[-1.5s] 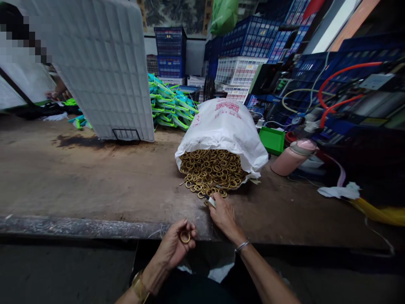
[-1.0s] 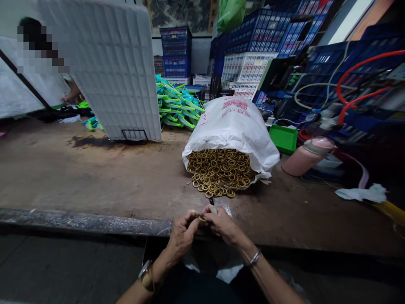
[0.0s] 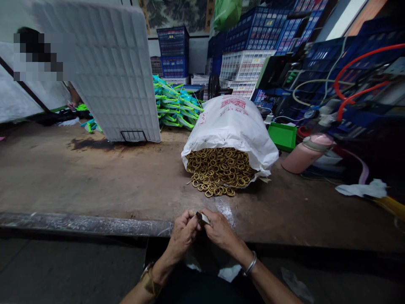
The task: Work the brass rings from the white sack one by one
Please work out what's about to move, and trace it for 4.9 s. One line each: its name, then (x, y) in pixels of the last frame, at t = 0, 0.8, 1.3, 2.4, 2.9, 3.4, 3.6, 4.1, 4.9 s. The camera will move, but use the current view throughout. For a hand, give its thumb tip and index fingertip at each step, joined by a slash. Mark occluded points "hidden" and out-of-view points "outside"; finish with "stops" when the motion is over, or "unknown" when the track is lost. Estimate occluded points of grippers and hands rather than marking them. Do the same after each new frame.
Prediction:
small white-handled knife: (203, 217) (221, 197) (219, 194) (206, 205) (207, 206) (206, 208) (206, 207) (207, 216) (205, 209)
brass ring: (197, 220) (203, 221) (192, 227) hidden hidden hidden hidden hidden hidden
left hand: (199, 214)/(198, 224) (201, 220)/(202, 229) (194, 215)/(195, 222) (194, 221)/(198, 217) (196, 218)/(200, 222) (196, 216)/(194, 225) (194, 216)/(193, 223) (192, 215)/(191, 221) (197, 222)/(195, 228)
right hand: (207, 223)/(202, 224) (226, 202)/(220, 197) (222, 195)/(218, 195) (200, 218)/(202, 224) (197, 208)/(200, 219) (196, 209)/(199, 218) (196, 209)/(198, 218) (200, 214)/(200, 221) (211, 215)/(204, 212)

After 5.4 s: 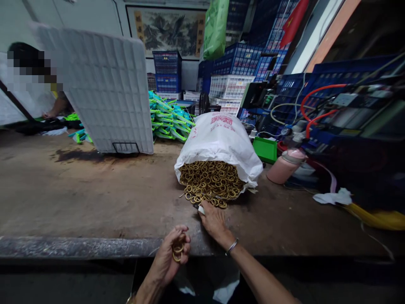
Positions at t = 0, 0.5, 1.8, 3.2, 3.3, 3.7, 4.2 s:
small white-handled knife: (201, 209) (205, 212) (205, 209) (203, 209) (209, 205) (206, 200) (210, 205)
handful of brass rings: (177, 253) (183, 243) hidden hidden (191, 237) (187, 231) hidden
left hand: (181, 229)/(184, 231) (190, 223)/(188, 223) (196, 213)/(195, 221) (197, 215)/(195, 222) (196, 214)/(195, 222) (191, 214)/(192, 217) (194, 212)/(192, 211)
right hand: (203, 211)/(201, 209) (206, 213)/(204, 214) (198, 212)/(199, 216) (211, 214)/(205, 212) (214, 209)/(209, 206) (211, 203)/(207, 200) (202, 208)/(204, 213)

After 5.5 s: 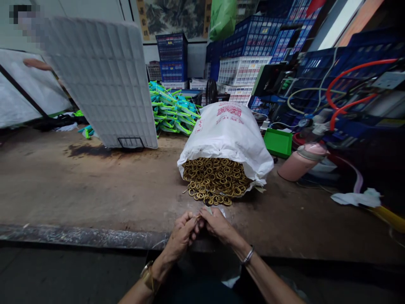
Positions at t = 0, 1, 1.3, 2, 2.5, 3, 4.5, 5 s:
small white-handled knife: (208, 211) (200, 220) (203, 205) (202, 203) (203, 214) (205, 210) (204, 211) (201, 216)
handful of brass rings: hidden hidden (189, 241) (181, 231) hidden hidden hidden hidden
left hand: (197, 216)/(197, 224) (196, 219)/(192, 226) (195, 222)/(194, 228) (185, 214)/(184, 218) (192, 213)/(192, 218) (194, 215)/(193, 222) (193, 221)/(191, 227) (193, 219)/(192, 227)
right hand: (201, 210)/(201, 222) (205, 226)/(198, 223) (209, 210)/(204, 205) (203, 205)/(200, 204) (197, 214)/(200, 219) (197, 208)/(197, 217) (195, 212)/(195, 219) (192, 213)/(195, 224)

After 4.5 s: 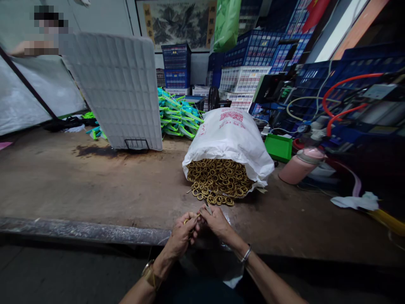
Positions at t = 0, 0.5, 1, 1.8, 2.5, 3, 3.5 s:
small white-handled knife: (208, 209) (206, 213) (201, 219) (204, 201) (197, 202) (201, 207) (205, 213)
handful of brass rings: hidden hidden hidden (188, 238) (182, 233) hidden hidden
brass ring: (199, 216) (198, 218) (195, 219) (195, 224) hidden hidden hidden
left hand: (198, 217)/(197, 223) (198, 215)/(197, 224) (199, 216)/(197, 221) (193, 216)/(195, 225) (184, 218)/(184, 225) unknown
right hand: (200, 209)/(200, 217) (197, 210)/(200, 221) (207, 223)/(201, 222) (211, 206)/(205, 200) (207, 206)/(199, 200) unknown

